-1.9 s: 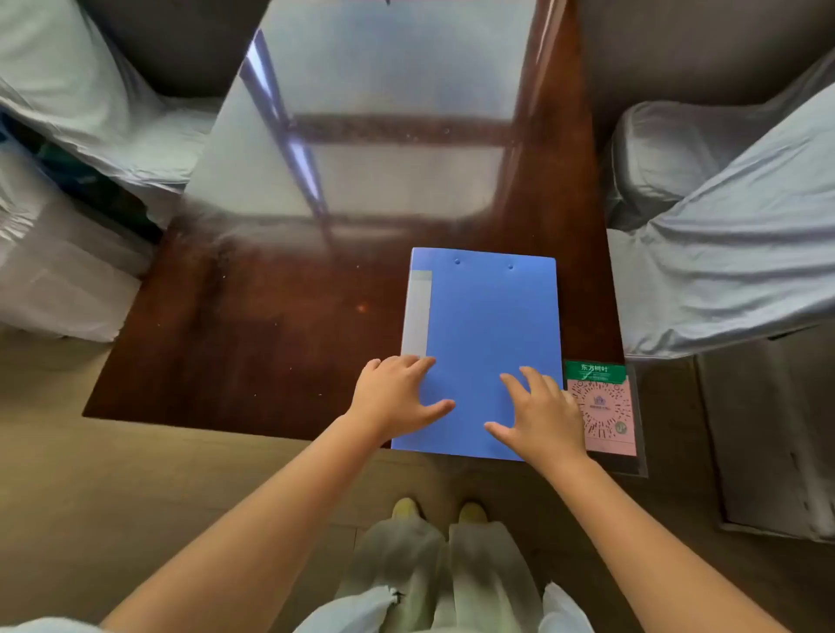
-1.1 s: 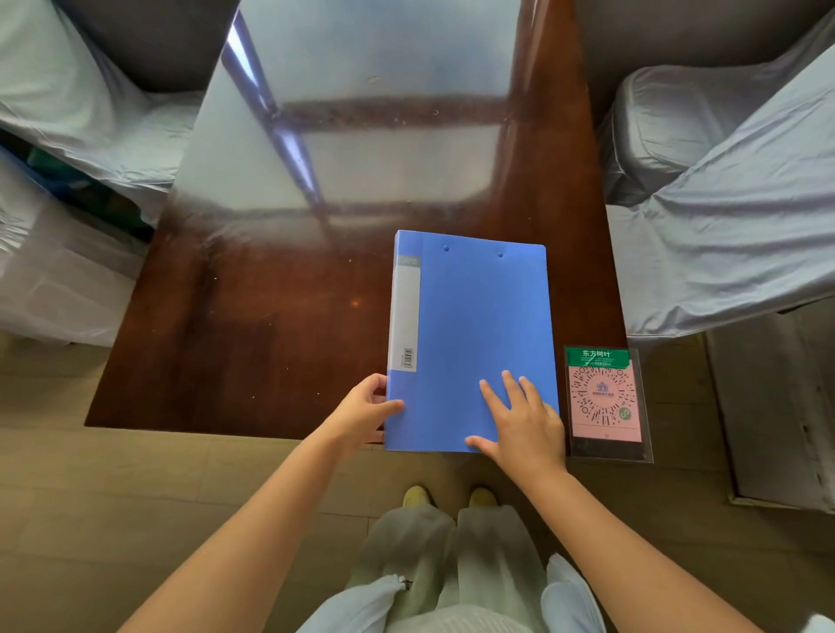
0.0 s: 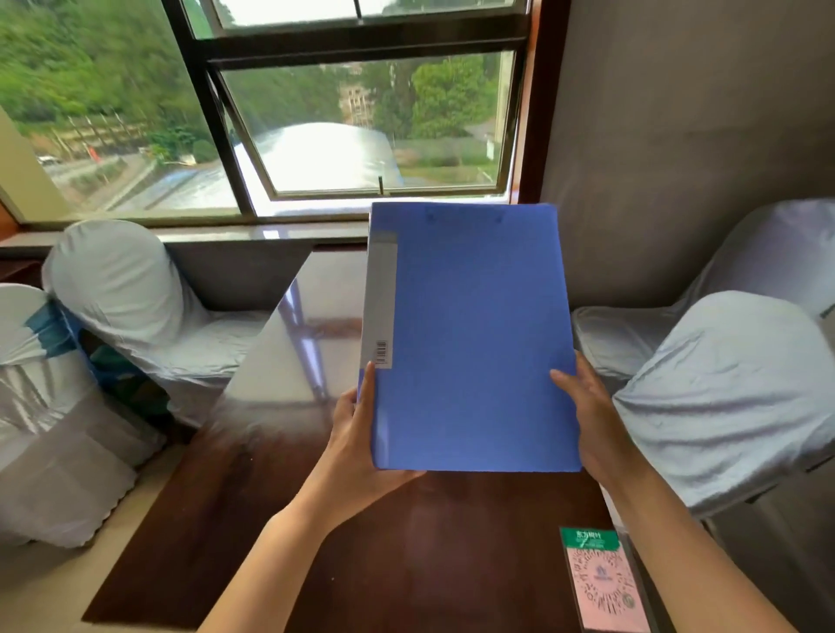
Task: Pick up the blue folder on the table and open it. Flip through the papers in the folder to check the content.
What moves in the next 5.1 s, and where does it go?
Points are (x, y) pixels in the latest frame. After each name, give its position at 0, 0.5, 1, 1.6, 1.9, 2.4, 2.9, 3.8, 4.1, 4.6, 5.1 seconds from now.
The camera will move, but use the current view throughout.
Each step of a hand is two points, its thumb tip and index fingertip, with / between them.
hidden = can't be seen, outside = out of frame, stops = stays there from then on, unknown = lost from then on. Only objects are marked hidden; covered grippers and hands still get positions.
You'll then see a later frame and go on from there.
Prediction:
blue plastic folder: (470, 337) (377, 309) (371, 331) (376, 331) (390, 332) (420, 340) (408, 334) (394, 335) (388, 340) (416, 348) (427, 354)
orange-bordered menu sheet: hidden (497, 322) (479, 326) (471, 298) (441, 307) (369, 327) (361, 323) (340, 324) (338, 328) (345, 336) hidden
orange-bordered menu sheet: hidden hidden hidden (540, 309) (539, 326) (549, 335) (538, 336) (517, 329) (508, 329) (436, 308) (375, 341)
illustrated drinks menu sheet with blank back: hidden hidden hidden hidden hidden hidden hidden hidden hidden (553, 338) (562, 354)
left hand: (427, 460)/(367, 358) (353, 406)/(367, 397) (360, 439)/(367, 419) (377, 445)/(381, 424) (400, 447)/(407, 421) (408, 452)/(412, 416) (392, 451)/(393, 413) (373, 448)/(373, 417) (377, 452)/(379, 422) (403, 466)/(407, 432) (412, 475)/(416, 439)
right hand: (556, 367)/(538, 345) (558, 377)/(573, 341) (566, 415)/(572, 337) (504, 379)/(571, 317) (448, 350)/(468, 302) (448, 378)/(449, 330) (620, 438)/(604, 367) (607, 417)/(595, 403) (599, 386)/(602, 380) (431, 398)/(439, 318) (438, 398)/(449, 324)

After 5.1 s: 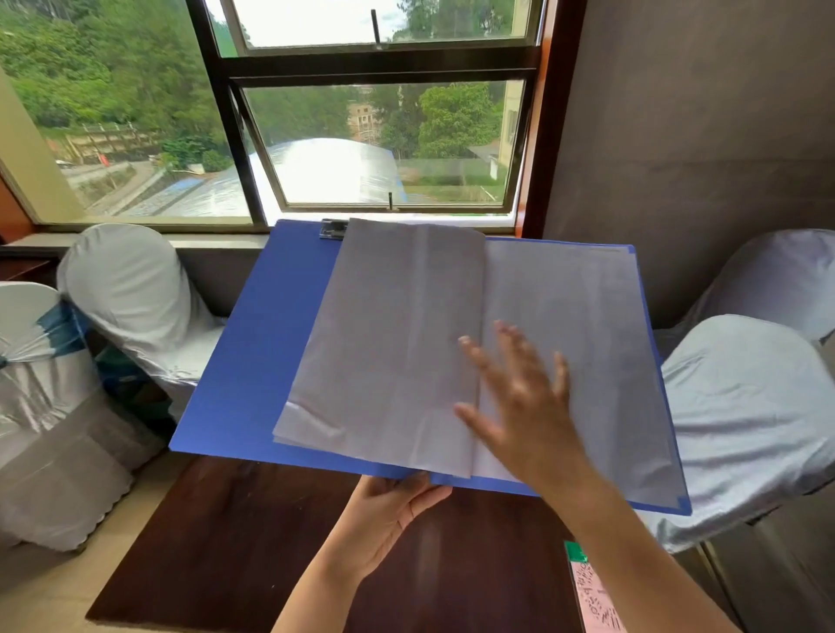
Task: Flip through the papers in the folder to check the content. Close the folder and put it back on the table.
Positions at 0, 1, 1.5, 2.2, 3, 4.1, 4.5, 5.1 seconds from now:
blue plastic folder: (444, 362) (413, 351) (410, 359) (431, 361) (412, 365) (499, 371) (500, 394) (477, 515)
orange-bordered menu sheet: (395, 347) (365, 340) (365, 345) hidden hidden hidden hidden hidden
illustrated drinks menu sheet with blank back: (574, 365) (538, 349) (537, 332) (381, 330) (363, 350) hidden hidden hidden
left hand: (428, 478)/(432, 443) (398, 466)/(402, 435) (402, 471)/(404, 436) (414, 476)/(414, 431) (397, 482)/(397, 439) (393, 434)/(405, 416) (402, 442)/(419, 432) (406, 552)/(412, 544)
right hand: (455, 403)/(467, 333) (623, 430)/(622, 426) (626, 359)/(622, 321) (413, 424)/(416, 359) (605, 395)/(624, 350) (592, 405)/(580, 373) (595, 409)/(584, 385) (550, 541)/(555, 541)

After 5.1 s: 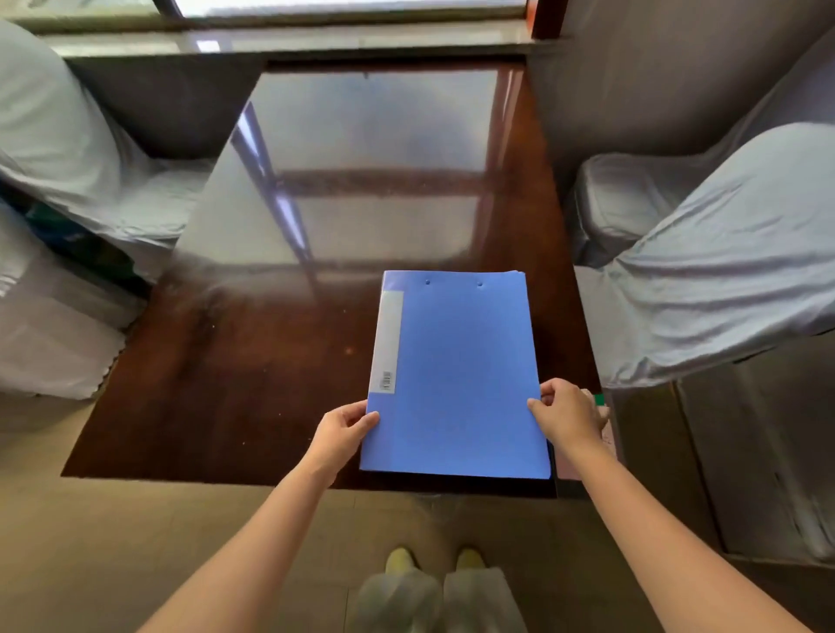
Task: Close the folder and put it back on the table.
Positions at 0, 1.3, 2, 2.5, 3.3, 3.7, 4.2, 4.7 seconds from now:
blue plastic folder: (455, 371) (460, 381) stops
left hand: (376, 412)/(384, 402) (408, 502)/(417, 449) (402, 505)/(413, 458) (401, 501)/(414, 457) (412, 483)/(413, 456) (402, 499)/(413, 458) (414, 482)/(413, 459) (395, 501)/(412, 459)
right hand: (531, 395)/(536, 395) (511, 501)/(517, 443) (523, 507)/(521, 454) (567, 434)/(583, 402) (604, 427)/(608, 408) (598, 428)/(598, 408) (597, 427)/(604, 407) (494, 511)/(487, 453)

